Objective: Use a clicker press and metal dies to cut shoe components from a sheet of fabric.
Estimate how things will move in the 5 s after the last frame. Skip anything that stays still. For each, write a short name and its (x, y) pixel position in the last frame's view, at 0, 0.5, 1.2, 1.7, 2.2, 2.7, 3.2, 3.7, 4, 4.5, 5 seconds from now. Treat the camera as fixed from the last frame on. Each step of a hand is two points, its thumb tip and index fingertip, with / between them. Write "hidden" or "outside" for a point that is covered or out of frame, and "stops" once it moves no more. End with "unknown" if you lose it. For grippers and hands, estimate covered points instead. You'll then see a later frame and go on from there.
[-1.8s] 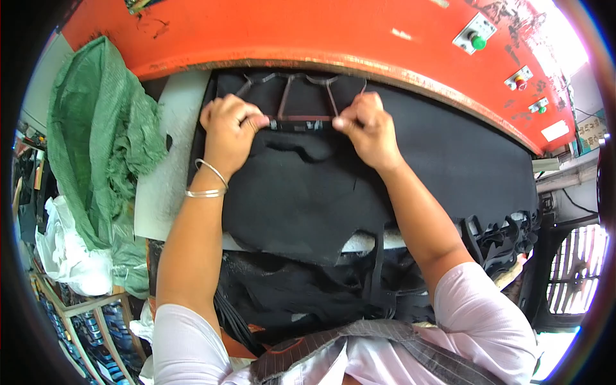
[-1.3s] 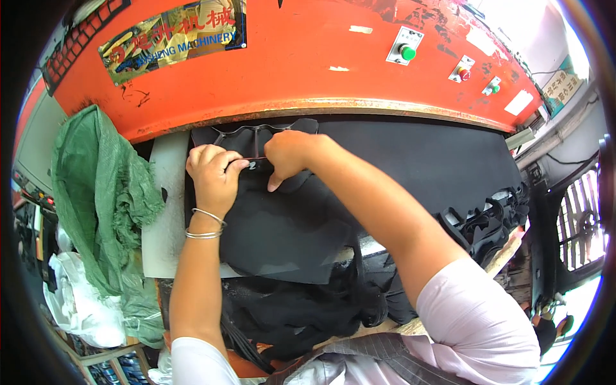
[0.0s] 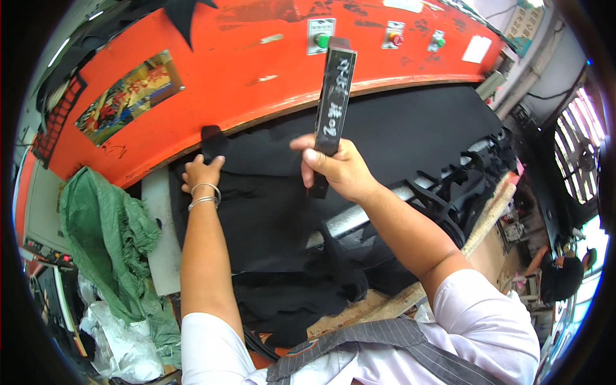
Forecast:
metal cutting die: (331, 114) (374, 143) (355, 145) (331, 165) (326, 166) (378, 148) hidden hidden hidden hidden hidden
left hand: (222, 159)/(199, 156) (201, 150)/(184, 136) (290, 219)/(278, 208) (307, 231)/(287, 213) (297, 217)/(283, 212) (280, 201)/(263, 205) (277, 175)/(259, 181) (357, 158)/(339, 155) (364, 169)/(348, 163) (372, 178)/(358, 169) (383, 182)/(370, 170)
right hand: (305, 152)/(291, 148) (335, 119)/(334, 123) (389, 151)/(393, 143) (381, 173)/(387, 159) (387, 179)/(386, 144) (419, 186)/(430, 153) (503, 326)/(508, 340) (489, 360)/(493, 371) (449, 341)/(455, 340) (400, 340)/(408, 332) (393, 342)/(399, 335)

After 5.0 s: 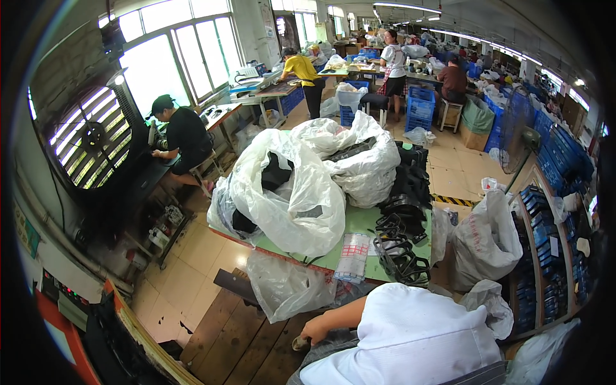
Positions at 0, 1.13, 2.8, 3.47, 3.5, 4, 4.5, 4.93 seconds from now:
right hand: (315, 346)/(305, 340) (327, 346)/(319, 341) (263, 324)/(265, 321) (247, 317)/(250, 316) (247, 316)/(250, 315) (254, 304)/(255, 304) (246, 315)/(246, 313) (251, 333)/(252, 333)

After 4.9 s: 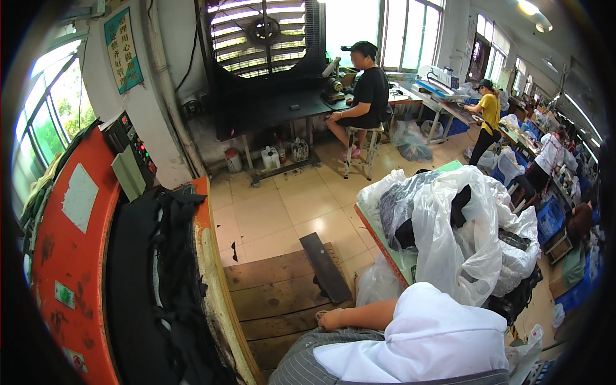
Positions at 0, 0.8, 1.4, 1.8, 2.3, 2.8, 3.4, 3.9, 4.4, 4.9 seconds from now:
right hand: (325, 329)/(324, 328) (318, 334)/(317, 330) (314, 331)/(312, 326) (225, 270)/(224, 270) outside outside outside (90, 329)/(85, 316) (83, 301)/(74, 271) (422, 176)/(441, 175)

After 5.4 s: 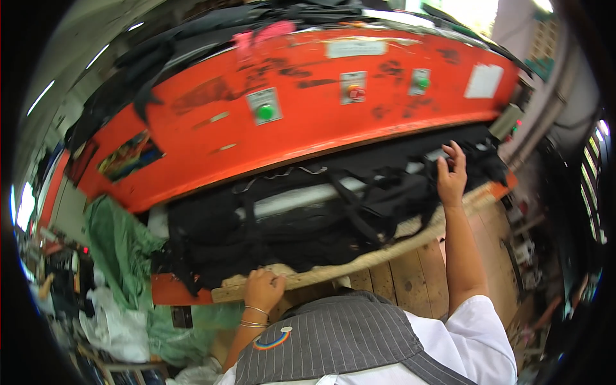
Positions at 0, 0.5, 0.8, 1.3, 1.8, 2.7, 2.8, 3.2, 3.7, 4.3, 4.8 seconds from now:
metal cutting die: (277, 177) (275, 198) (289, 209) (287, 179) (301, 173) (280, 169) (285, 167) (286, 167) (285, 173) hidden hidden
left hand: (284, 276)/(277, 280) (254, 233)/(250, 229) (269, 243)/(263, 241) (282, 241)/(276, 229) (255, 209)/(254, 194) (249, 200)/(245, 196) (252, 199)/(249, 195) (248, 197)/(246, 196) (244, 199)/(241, 197) (301, 119)/(296, 125) (308, 305)/(301, 305)
right hand: (446, 162)/(456, 147) (300, 210)/(303, 193) (320, 226)/(313, 207) (319, 176)/(318, 172) (331, 179)/(328, 174) (313, 175)/(305, 153) (325, 178)/(328, 145) (328, 179)/(331, 149) (322, 181)/(328, 150) (417, 54)/(433, 53) (357, 199)/(362, 176)

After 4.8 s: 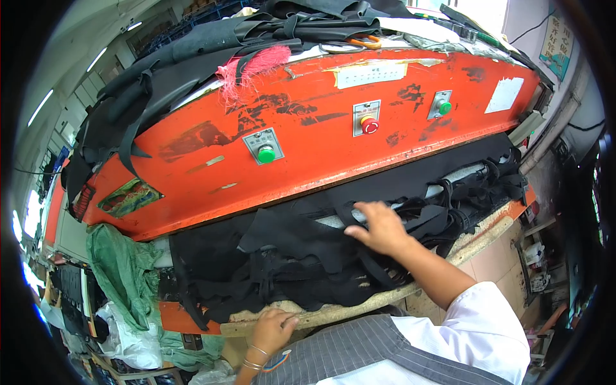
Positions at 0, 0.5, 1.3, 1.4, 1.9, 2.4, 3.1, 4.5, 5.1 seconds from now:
metal cutting die: hidden hidden (289, 218) (289, 219) (288, 217) (282, 219) (429, 185) (455, 200) (455, 200)
black fabric sheet: (322, 226) (322, 226) (322, 226) (322, 226) (322, 226) (322, 226) (322, 226) (410, 193) (415, 191)
left hand: (296, 320)/(291, 317) (300, 315)/(294, 315) (264, 246)/(259, 242) (265, 246)/(257, 245) (262, 248)/(255, 245) (263, 247)/(257, 246) (260, 231)/(253, 216) (326, 245)/(327, 248) (327, 237)/(319, 238)
right hand: (349, 233)/(359, 205) (373, 238)/(370, 215) (340, 230)/(341, 225) (340, 232)/(341, 228) (310, 230)/(305, 196) (311, 241)/(314, 222) (401, 169)/(408, 144) (497, 177)/(492, 177) (508, 181)/(500, 178)

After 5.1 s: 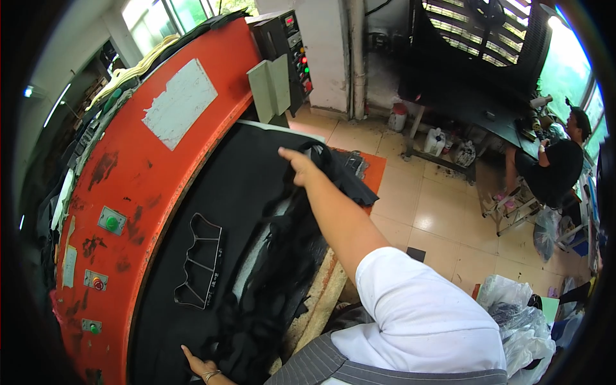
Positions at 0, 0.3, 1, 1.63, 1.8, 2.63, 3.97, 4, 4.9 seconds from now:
metal cutting die: (200, 263) (200, 263) (200, 263) (187, 266) (193, 255) (163, 325) (159, 311) (158, 309) hidden
black fabric sheet: (236, 241) (228, 246) (218, 232) (203, 313) stops
left hand: (181, 346)/(190, 345) (176, 343)/(192, 348) (176, 317)/(185, 333) (175, 344)/(170, 340) (188, 340)/(179, 335) (185, 341)/(177, 338) (177, 333)/(173, 332) (177, 332)/(173, 331) (107, 333)/(115, 340)
right hand: (279, 150)/(275, 155) (298, 121)/(298, 128) (280, 155)/(283, 155) (220, 255)/(203, 241) (226, 236)/(221, 233) (201, 297)/(184, 285) (197, 281)/(194, 275) (197, 280)/(194, 274) (98, 204)/(93, 181)

